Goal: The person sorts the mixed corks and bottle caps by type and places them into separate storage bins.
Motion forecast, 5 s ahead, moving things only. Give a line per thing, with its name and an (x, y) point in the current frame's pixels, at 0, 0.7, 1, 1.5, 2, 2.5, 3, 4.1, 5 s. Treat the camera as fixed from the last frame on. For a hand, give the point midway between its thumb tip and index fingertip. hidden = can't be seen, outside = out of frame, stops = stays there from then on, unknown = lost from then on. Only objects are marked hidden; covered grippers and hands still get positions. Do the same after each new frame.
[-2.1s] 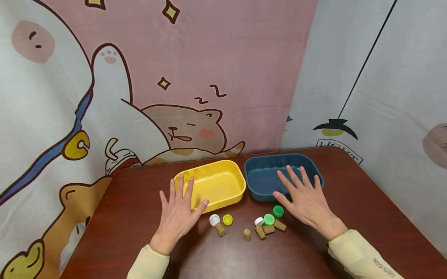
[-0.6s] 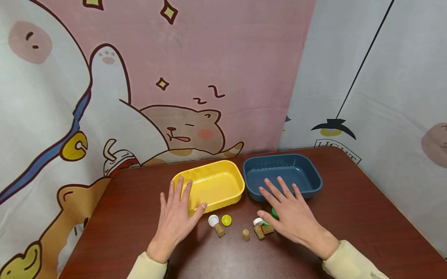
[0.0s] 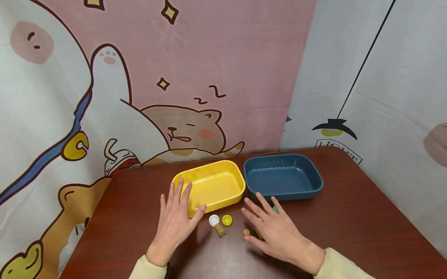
brown cork: (247, 233) (248, 235) (253, 226) (274, 204) (278, 182) (274, 180) (249, 182) stops
left hand: (202, 195) (204, 196) (211, 196) (236, 196) (241, 200) (235, 202) (229, 203) (223, 231) (228, 233)
right hand: (248, 225) (254, 237) (259, 230) (280, 207) (284, 184) (280, 182) (296, 171) (309, 175) (308, 176)

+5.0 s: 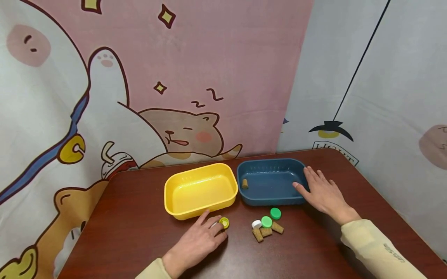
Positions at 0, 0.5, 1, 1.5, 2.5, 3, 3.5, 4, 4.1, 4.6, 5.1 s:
left hand: (226, 235) (232, 234) (251, 217) (266, 192) (266, 181) (254, 182) (247, 188) (251, 190) (252, 191) unknown

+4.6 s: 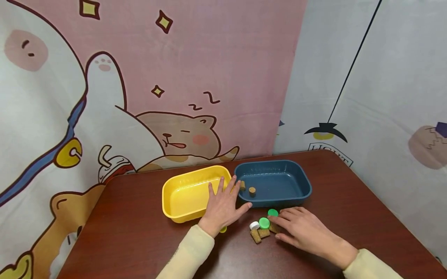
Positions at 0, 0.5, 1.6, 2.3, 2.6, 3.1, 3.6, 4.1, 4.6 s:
brown cork: (275, 229) (274, 229) (278, 200) (271, 183) (269, 181) (265, 185) (263, 190) stops
right hand: (277, 229) (278, 233) (283, 202) (275, 185) (273, 182) (270, 186) (270, 183) (271, 196) (272, 219)

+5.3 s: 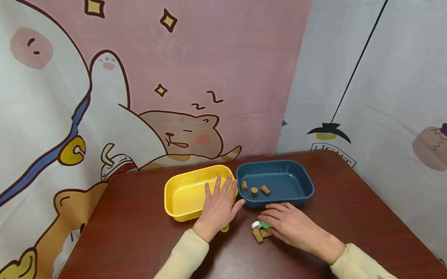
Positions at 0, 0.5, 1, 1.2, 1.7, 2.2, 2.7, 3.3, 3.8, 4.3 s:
light green bottle cap: (266, 225) (266, 225) (266, 224) (266, 225) (268, 225) (272, 225) (256, 205) (228, 188) (212, 192) (207, 196)
left hand: (245, 192) (226, 191) (194, 192) (185, 194) (180, 196) (179, 195) unknown
right hand: (269, 226) (270, 225) (270, 225) (271, 225) (271, 225) (275, 227) (260, 207) (232, 190) (215, 194) (211, 197)

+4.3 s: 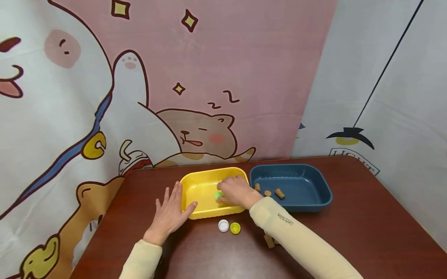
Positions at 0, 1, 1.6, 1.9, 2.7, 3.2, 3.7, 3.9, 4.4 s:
dark green bottle cap: (288, 219) (288, 219) (288, 219) (288, 219) (288, 221) (292, 231) stops
right hand: (224, 197) (263, 193) (286, 214) (291, 223) (293, 229) (293, 234) (292, 235) (293, 235) (296, 234)

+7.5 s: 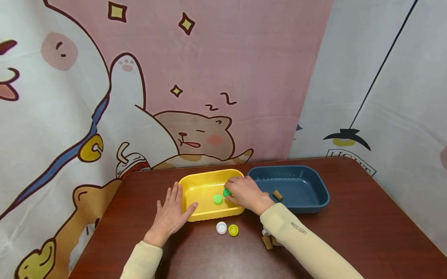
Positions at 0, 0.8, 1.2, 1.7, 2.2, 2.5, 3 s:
right hand: (230, 194) (241, 187) (252, 190) (269, 195) (281, 197) (284, 198) (289, 198)

